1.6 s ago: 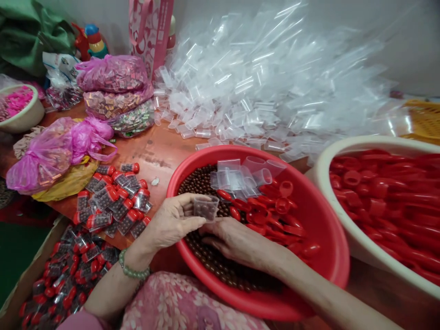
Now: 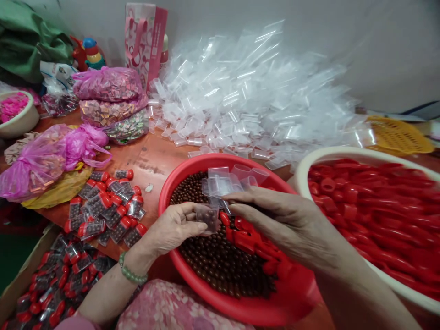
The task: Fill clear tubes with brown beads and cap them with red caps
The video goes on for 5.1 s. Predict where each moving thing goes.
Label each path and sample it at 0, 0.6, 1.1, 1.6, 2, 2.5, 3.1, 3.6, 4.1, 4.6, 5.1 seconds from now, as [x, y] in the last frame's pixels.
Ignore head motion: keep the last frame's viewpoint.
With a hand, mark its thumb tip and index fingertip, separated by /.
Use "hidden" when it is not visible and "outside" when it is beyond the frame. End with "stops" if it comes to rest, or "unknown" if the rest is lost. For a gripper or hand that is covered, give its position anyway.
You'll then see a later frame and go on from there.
clear plastic tube: [207, 218] [206, 220] [204, 221] [204, 222] [207, 223] [214, 224] [224, 235] [224, 238] [219, 239] [216, 233] [217, 235]
red flip cap: hidden hidden hidden hidden hidden hidden [249, 240] [250, 236] [226, 232] [228, 231] [230, 232]
left hand: [217, 228]/[217, 214] [213, 231]/[224, 221] [215, 234]/[224, 226] [215, 234]/[221, 228] [215, 230]/[222, 225] [223, 234]/[230, 227] [237, 245]/[233, 240] [239, 252]/[238, 245] [236, 248]/[235, 245] [237, 233]/[238, 231] [236, 235]/[241, 229]
right hand: [231, 207]/[219, 204] [216, 209]/[211, 210] [206, 211]/[203, 211] [224, 217]/[218, 220] [248, 220]/[240, 224] [255, 245]/[243, 244] [243, 245]/[250, 242] [249, 244]/[254, 237] [231, 241]/[228, 239] [239, 246]/[232, 230] [242, 233]/[243, 214]

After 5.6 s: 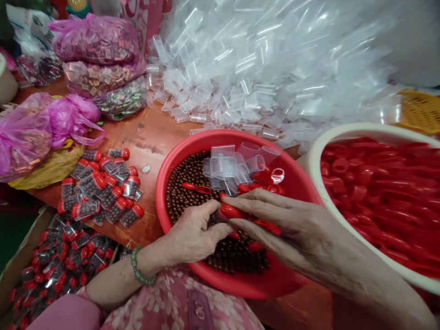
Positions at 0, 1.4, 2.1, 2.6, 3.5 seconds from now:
clear plastic tube: [218, 218] [222, 223] [220, 228] [227, 232] [224, 230]
red flip cap: [230, 212] [230, 217] [227, 219] [231, 225] [229, 223]
left hand: [240, 226]/[243, 221] [233, 234]/[231, 227] [228, 238]/[227, 231] [232, 242]/[225, 232] [225, 241]/[223, 231]
right hand: [235, 219]/[214, 208] [233, 222]/[225, 210] [230, 226]/[219, 210] [232, 232]/[222, 215] [225, 231]/[218, 217]

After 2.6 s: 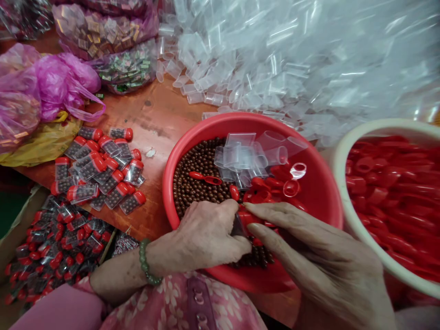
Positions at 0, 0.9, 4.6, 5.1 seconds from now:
red flip cap: [205, 178] [205, 178] [196, 174] [239, 234]
left hand: [244, 237]/[234, 225] [235, 234]/[231, 223] unknown
right hand: [249, 228]/[244, 210] [240, 226]/[234, 211] [206, 179]/[202, 179] [239, 216]/[242, 224]

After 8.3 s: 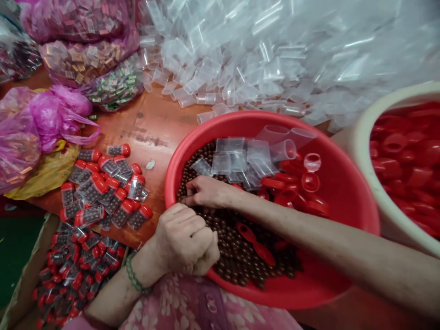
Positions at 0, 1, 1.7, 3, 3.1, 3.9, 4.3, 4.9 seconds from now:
red flip cap: [255, 242] [255, 242] [255, 242] [255, 242] [255, 242] [255, 242] [255, 242] [242, 226]
clear plastic tube: hidden [224, 218] [238, 234] [231, 244] [229, 237] [220, 222] [214, 225] [231, 229]
left hand: [214, 233]/[202, 250] [216, 218]/[219, 214] [258, 253]/[252, 233] [261, 267]/[266, 241] [266, 268]/[269, 239] [248, 248]/[236, 224] [211, 217]/[236, 207] [251, 237]/[253, 216]
right hand: [182, 206]/[191, 201] [204, 204]/[217, 211] [279, 244]/[266, 227] [242, 271]/[226, 243] unknown

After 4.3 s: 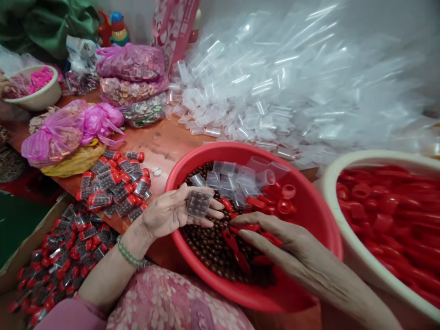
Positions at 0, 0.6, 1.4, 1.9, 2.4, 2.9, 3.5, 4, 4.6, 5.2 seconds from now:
red flip cap: [236, 250] [230, 236] [238, 216] [230, 217] [231, 217] [230, 221] [230, 214] [222, 203] [215, 205] [221, 233]
clear plastic tube: [199, 203] [211, 211] [225, 223] [223, 223] [221, 220] [216, 224] [213, 219] [211, 211] [208, 220] [215, 249]
left hand: [197, 192]/[217, 195] [223, 216]/[229, 207] [247, 235]/[247, 232] [235, 231]/[232, 235] [238, 227]/[236, 225] [239, 229]/[248, 221] [234, 218]/[244, 210] [230, 211]/[244, 211] [215, 185]/[229, 220] [212, 213]/[237, 219]
right hand: [241, 230]/[232, 228] [231, 244]/[230, 241] [248, 222]/[242, 212] [238, 225]/[234, 218] [239, 224]/[233, 218] [239, 232]/[229, 224] [241, 218]/[240, 203] [209, 221]/[220, 185] [203, 223]/[209, 191] [204, 251]/[211, 221]

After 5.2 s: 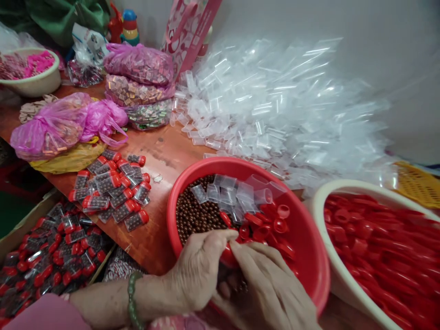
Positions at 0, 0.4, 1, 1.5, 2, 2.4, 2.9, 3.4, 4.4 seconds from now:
red flip cap: [228, 252] [131, 244] hidden hidden hidden hidden hidden hidden hidden
clear plastic tube: [199, 193] [199, 194] [199, 199] [197, 208] [196, 222] [221, 222] [237, 229] [229, 223] [221, 222]
left hand: [222, 231]/[245, 238] [130, 231]/[145, 224] [84, 244]/[83, 235] [134, 237]/[140, 229] [176, 234]/[182, 215] [221, 231]/[227, 201] [247, 238]/[236, 229] [240, 231]/[230, 223] [235, 230]/[232, 225]
right hand: [209, 270]/[227, 242] [194, 205]/[199, 200] [200, 204]/[191, 195] [197, 227]/[182, 230] [197, 235]/[184, 218] [234, 239]/[210, 215] [256, 252]/[225, 222] [253, 229]/[230, 195] [266, 221]/[260, 211]

